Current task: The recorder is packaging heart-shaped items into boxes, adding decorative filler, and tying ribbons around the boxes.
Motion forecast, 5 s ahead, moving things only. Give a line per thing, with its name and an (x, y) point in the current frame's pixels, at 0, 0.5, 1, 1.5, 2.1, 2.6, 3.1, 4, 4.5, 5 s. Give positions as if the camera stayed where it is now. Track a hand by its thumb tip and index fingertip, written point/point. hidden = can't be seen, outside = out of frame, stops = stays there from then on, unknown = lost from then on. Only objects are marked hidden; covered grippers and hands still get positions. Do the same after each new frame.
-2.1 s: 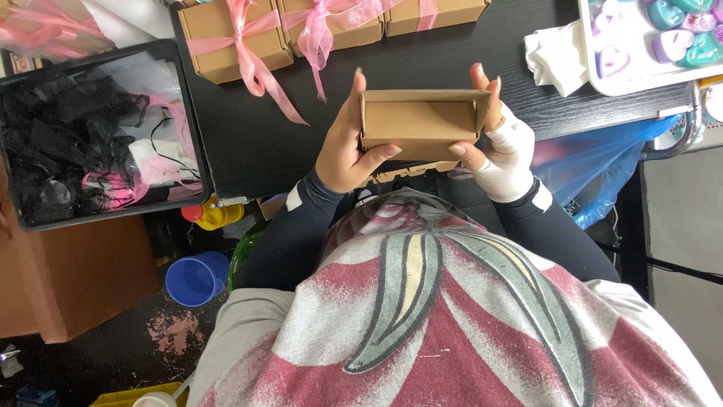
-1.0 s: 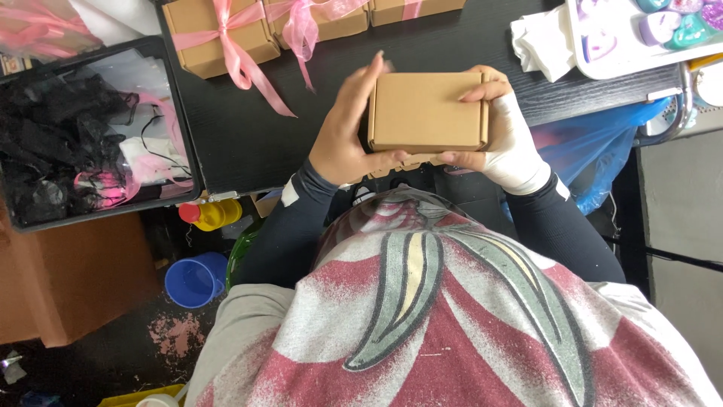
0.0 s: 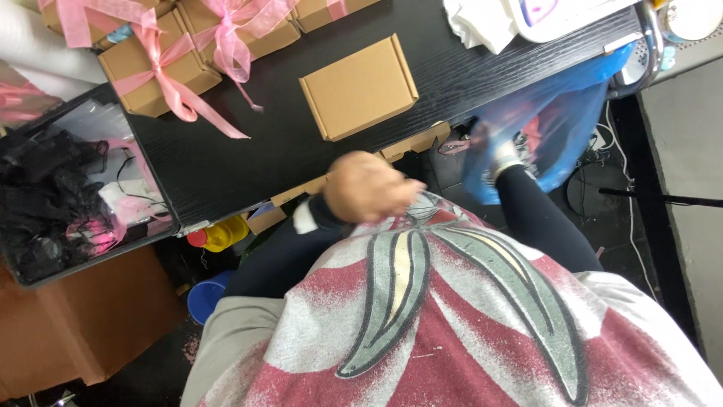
small brown cardboard box: (358, 88) (358, 88) (358, 88) (358, 88) (358, 88) (358, 88) (358, 88) (358, 88) (359, 90) (338, 103)
loose pink satin ribbon: hidden hidden hidden (500, 124) (508, 115) (481, 179) (382, 170) (370, 176) (322, 156) (343, 166)
left hand: (412, 190)/(412, 173) (487, 150)/(495, 130) (464, 130)/(458, 108) (462, 140)/(453, 112) (475, 147)/(473, 148) (435, 169)/(437, 173) (379, 169)/(369, 122) (283, 177)/(288, 179) (309, 170)/(331, 158) (342, 171)/(351, 133)
right hand: (485, 118)/(476, 124) (445, 145)/(440, 132) (501, 114)/(506, 104) (504, 115)/(503, 109) (546, 117)/(555, 114) (527, 138)/(521, 131) (393, 191)/(370, 108) (471, 159)/(454, 143) (389, 125)/(356, 49) (348, 157)/(361, 73)

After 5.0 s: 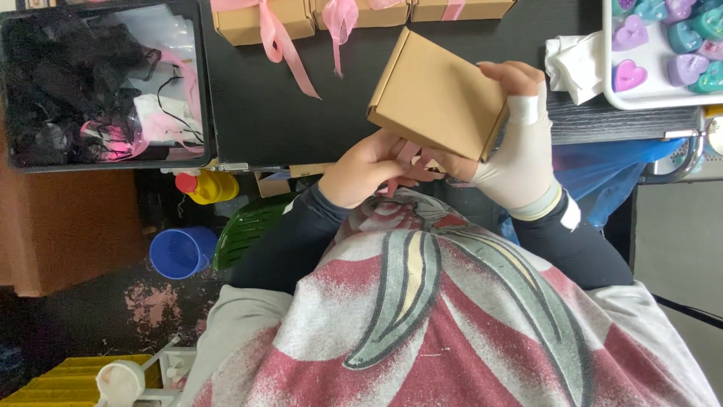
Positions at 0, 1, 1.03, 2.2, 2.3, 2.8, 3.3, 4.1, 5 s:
small brown cardboard box: (438, 96) (418, 124) (420, 123) (429, 107) (422, 106) (413, 114) (422, 114) (410, 121) (404, 130)
loose pink satin ribbon: (409, 158) (379, 181) (378, 181) (358, 139) (359, 138) (499, 126) (493, 95) (510, 124) (476, 125)
left hand: (408, 163)/(425, 130) (406, 140)/(417, 128) (407, 137)/(415, 124) (354, 131)/(367, 88) (357, 134)/(374, 92) (494, 104)/(519, 55) (453, 169)/(450, 53) (434, 181)/(468, 112) (434, 132)/(431, 118)
right hand: (431, 150)/(488, 73) (467, 126)/(439, 68) (464, 135)/(440, 64) (446, 126)/(454, 92) (435, 132)/(454, 94) (429, 129)/(446, 91) (497, 92)/(479, 76) (526, 134)/(523, 129) (530, 120)/(513, 118)

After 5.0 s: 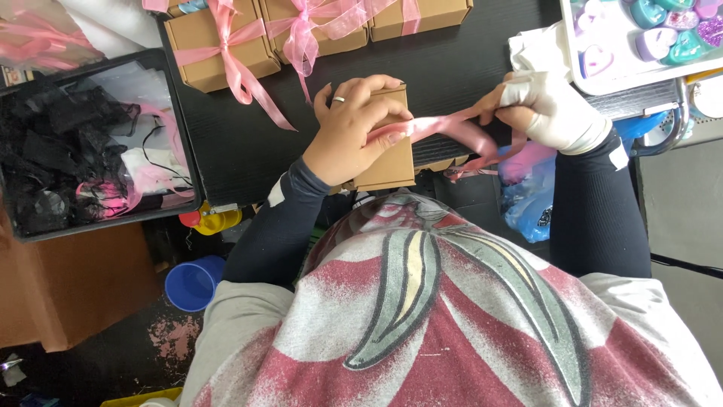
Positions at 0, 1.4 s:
loose pink satin ribbon: (446, 124) (483, 113)
left hand: (405, 137)/(401, 123) (413, 195)/(429, 122)
right hand: (500, 112)/(483, 112) (529, 94)/(517, 98)

